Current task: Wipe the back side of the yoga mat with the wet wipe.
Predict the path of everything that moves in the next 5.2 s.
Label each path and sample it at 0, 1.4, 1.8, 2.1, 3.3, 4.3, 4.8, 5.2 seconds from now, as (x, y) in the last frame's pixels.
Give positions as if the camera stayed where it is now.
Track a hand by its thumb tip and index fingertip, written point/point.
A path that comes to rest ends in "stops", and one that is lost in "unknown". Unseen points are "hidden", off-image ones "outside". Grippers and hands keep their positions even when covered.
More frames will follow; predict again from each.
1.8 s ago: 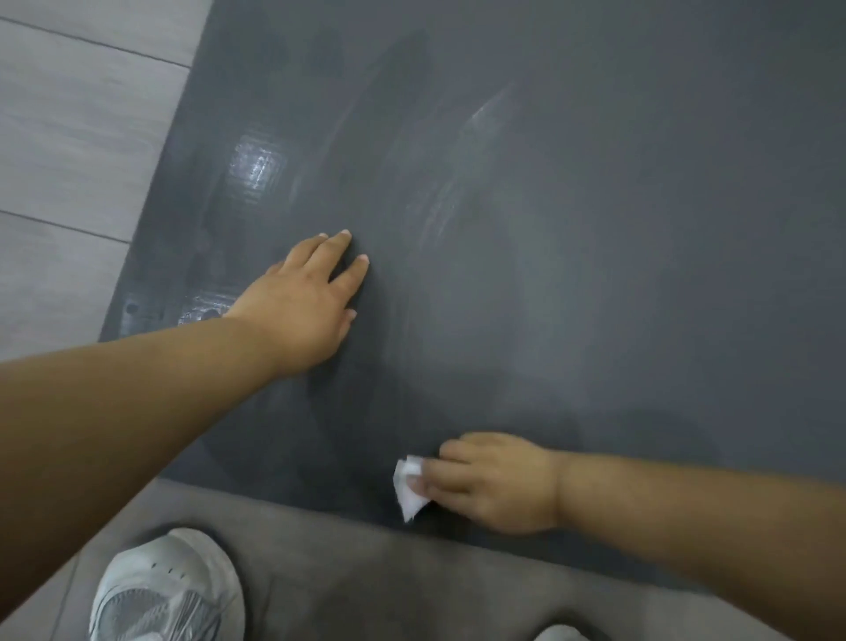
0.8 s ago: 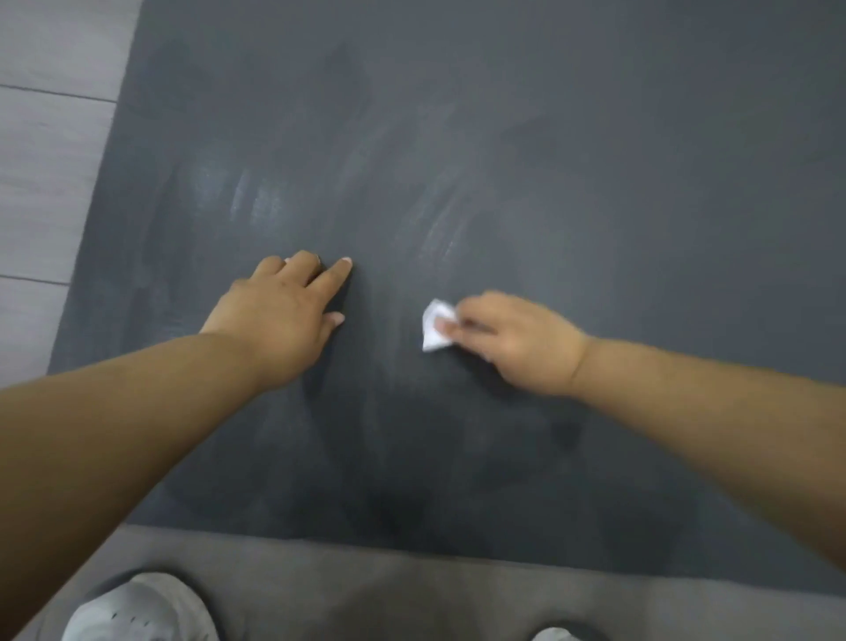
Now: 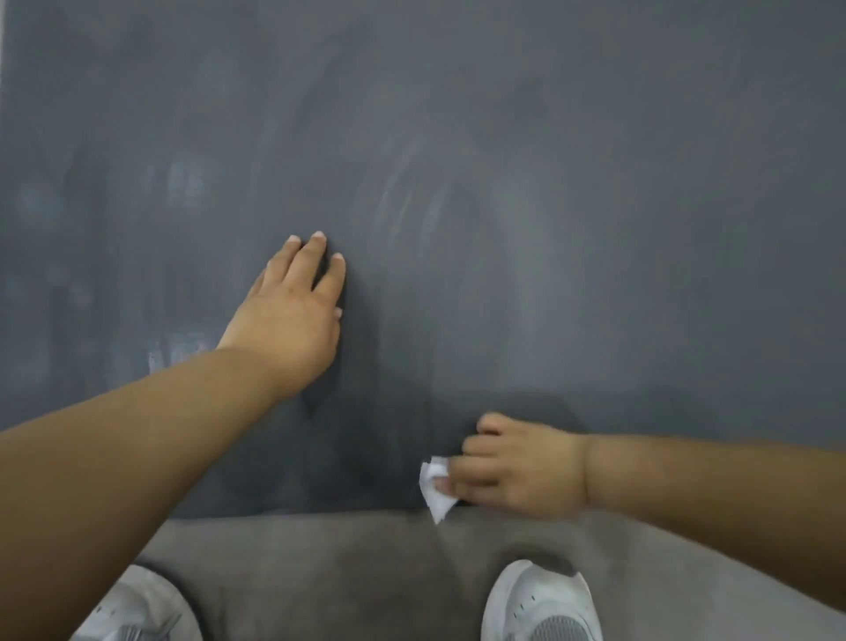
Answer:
white folded wet wipe: (438, 486) (512, 232) (510, 371) (624, 166) (701, 248) (674, 104) (600, 198) (641, 248)
left hand: (337, 298)/(332, 243) (373, 257)/(375, 194) (399, 275)/(395, 212) (428, 280)/(422, 222) (503, 266)/(498, 217) (501, 180)/(495, 128) (487, 178)/(489, 128) (555, 276)/(553, 210)
right hand: (465, 465)/(441, 457) (515, 237)/(511, 263) (532, 368)/(507, 354) (625, 175)/(623, 183) (704, 277)/(705, 240) (678, 136)/(678, 107) (629, 233)/(608, 203) (657, 291)/(636, 263)

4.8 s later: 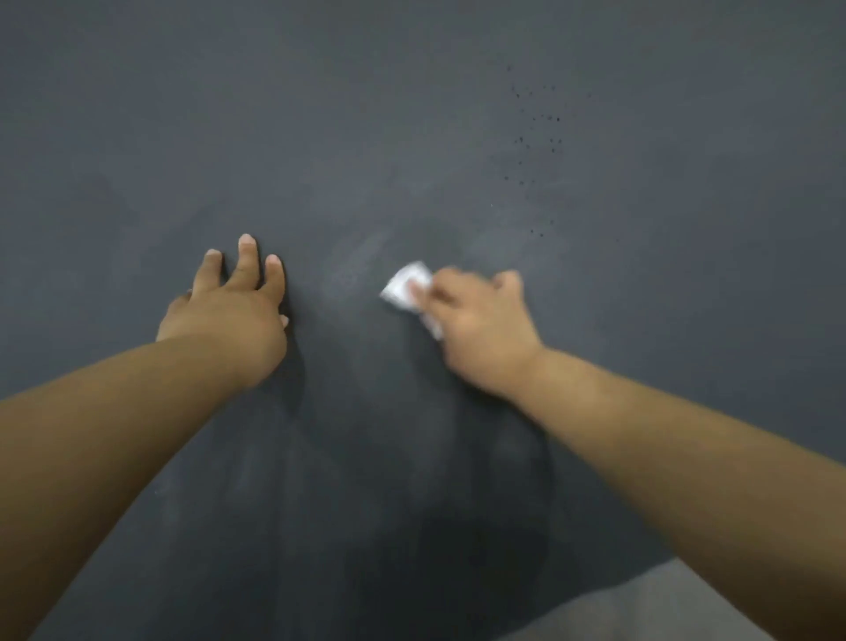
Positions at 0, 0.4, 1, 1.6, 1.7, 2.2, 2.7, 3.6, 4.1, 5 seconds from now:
white folded wet wipe: (411, 288) (464, 330) (447, 441) (493, 540) (430, 616) (594, 495) (827, 428) (609, 355) (786, 344) (607, 240)
left hand: (279, 304)/(272, 249) (382, 387)/(363, 315) (384, 385)/(366, 318) (450, 475)/(464, 407) (445, 470)/(462, 405) (512, 425)/(518, 347) (573, 382)/(585, 286) (572, 378)/(577, 294) (579, 372)/(581, 287) (537, 303)/(501, 193)
right hand: (449, 317)/(423, 289) (488, 375)/(469, 342) (477, 490)/(459, 455) (515, 602)/(498, 554) outside/(446, 610) (598, 539)/(586, 509) (825, 460)/(823, 435) (635, 389)/(610, 372) (785, 367)/(781, 352) (622, 281)/(618, 254)

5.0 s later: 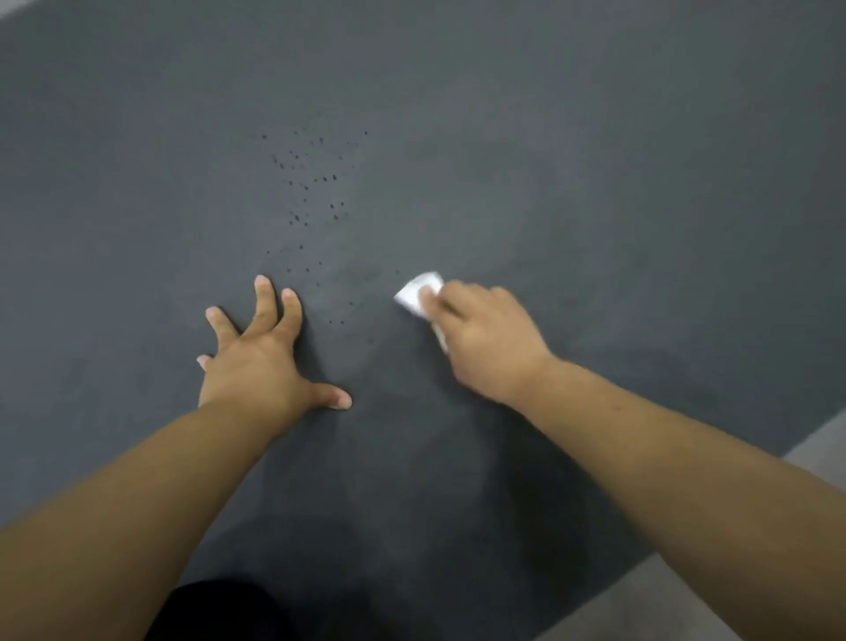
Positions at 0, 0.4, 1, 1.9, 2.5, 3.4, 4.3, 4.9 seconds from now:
white folded wet wipe: (423, 295) (370, 296) (327, 266) (699, 265) (777, 343) (659, 419) (737, 251) (682, 211)
left hand: (353, 397)/(290, 284) (356, 396)/(292, 283) (354, 390)/(282, 279) (470, 432)/(449, 333) (479, 440)/(452, 336) (566, 376)/(537, 304) (546, 334)/(512, 217) (496, 289)/(447, 161)
right hand: (450, 335)/(440, 305) (408, 346)/(389, 309) (362, 297)/(344, 281) (704, 301)/(710, 273) (762, 373)/(778, 346) (686, 450)/(668, 421) (734, 274)/(733, 245) (674, 242)/(673, 201)

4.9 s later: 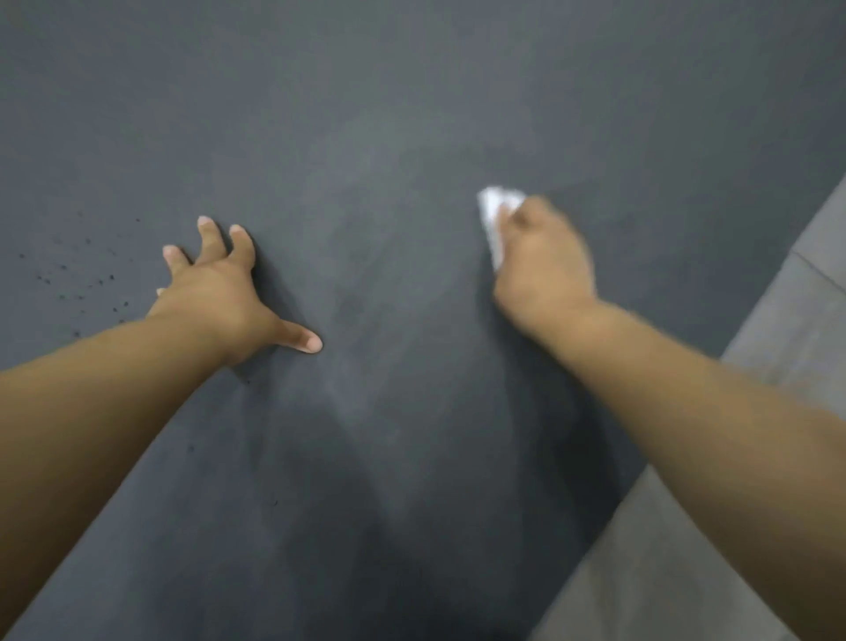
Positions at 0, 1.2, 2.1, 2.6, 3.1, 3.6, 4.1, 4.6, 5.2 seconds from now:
white folded wet wipe: (498, 209) (324, 188) (433, 61) (353, 132) (491, 13) (526, 11) (463, 98) (487, 148) (517, 142)
left hand: (324, 346)/(241, 224) (277, 358)/(245, 221) (281, 356)/(241, 230) (282, 342)/(239, 232) (315, 241)/(248, 235) (392, 179)/(350, 82) (387, 177)/(347, 81) (448, 132)/(417, 25) (462, 140)/(451, 45)
right hand: (500, 243)/(489, 200) (353, 220)/(320, 187) (452, 93)/(442, 54) (377, 169)/(355, 138) (512, 43)/(494, 13) (551, 35)/(530, 4) (501, 107)/(472, 95) (530, 156)/(491, 152) (549, 162)/(522, 144)

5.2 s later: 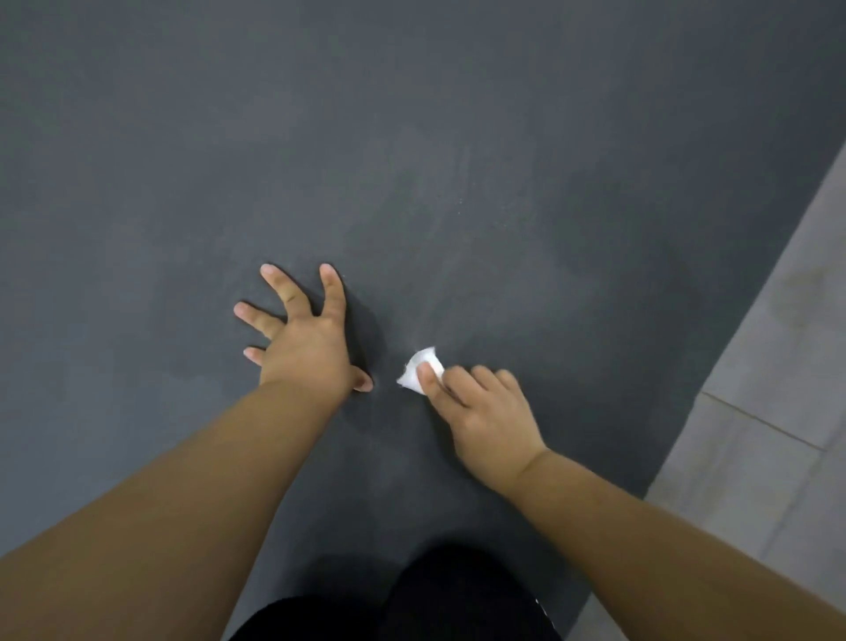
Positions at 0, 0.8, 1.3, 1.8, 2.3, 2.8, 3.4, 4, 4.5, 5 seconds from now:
white folded wet wipe: (423, 371) (574, 319) (524, 421) (540, 527) (591, 440) (648, 269) (491, 166) (415, 183) outside outside
left hand: (369, 376)/(325, 262) (413, 417)/(395, 343) (417, 421)/(396, 343) (420, 422)/(434, 361) (437, 418)/(446, 371) (422, 336)/(405, 300) (374, 106)/(356, 46) (370, 66)/(365, 20) stops
right hand: (457, 403)/(429, 363) (581, 349)/(579, 320) (553, 450)/(536, 413) (563, 552)/(548, 515) (593, 472)/(603, 428) (636, 310)/(659, 261) (509, 203)/(502, 156) (445, 196)/(422, 166) (514, 10)/outside outside

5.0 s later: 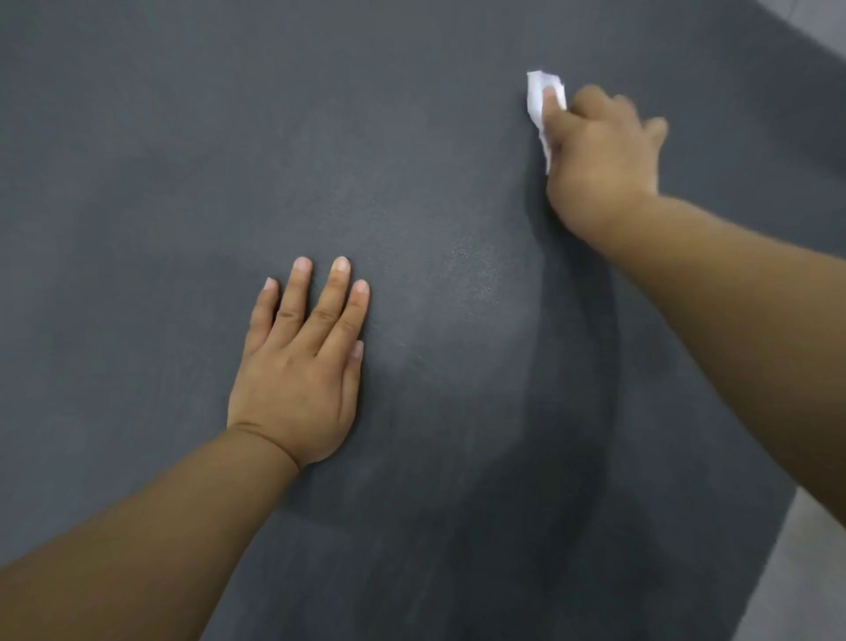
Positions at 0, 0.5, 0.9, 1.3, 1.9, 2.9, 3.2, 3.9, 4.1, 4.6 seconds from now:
white folded wet wipe: (546, 100) (517, 200) (447, 350) (606, 202) (668, 277) (714, 342) (626, 493) (649, 576) (804, 399) (745, 470)
left hand: (355, 333)/(352, 276) (358, 335)/(356, 276) (353, 331)/(353, 273) (352, 331)/(345, 276) (487, 392)/(477, 326) (561, 420)/(554, 350) (556, 419)/(553, 350) (558, 415)/(553, 346) (558, 415)/(552, 346) (567, 417)/(540, 363)
right hand: (576, 149)/(558, 83) (551, 233)/(524, 179) (488, 380)/(450, 328) (620, 241)/(613, 182) (679, 320)/(678, 266) (738, 379)/(723, 333) (655, 529)/(638, 476) (681, 595)/(658, 554) (818, 443)/(808, 400) (762, 496)/(757, 449)

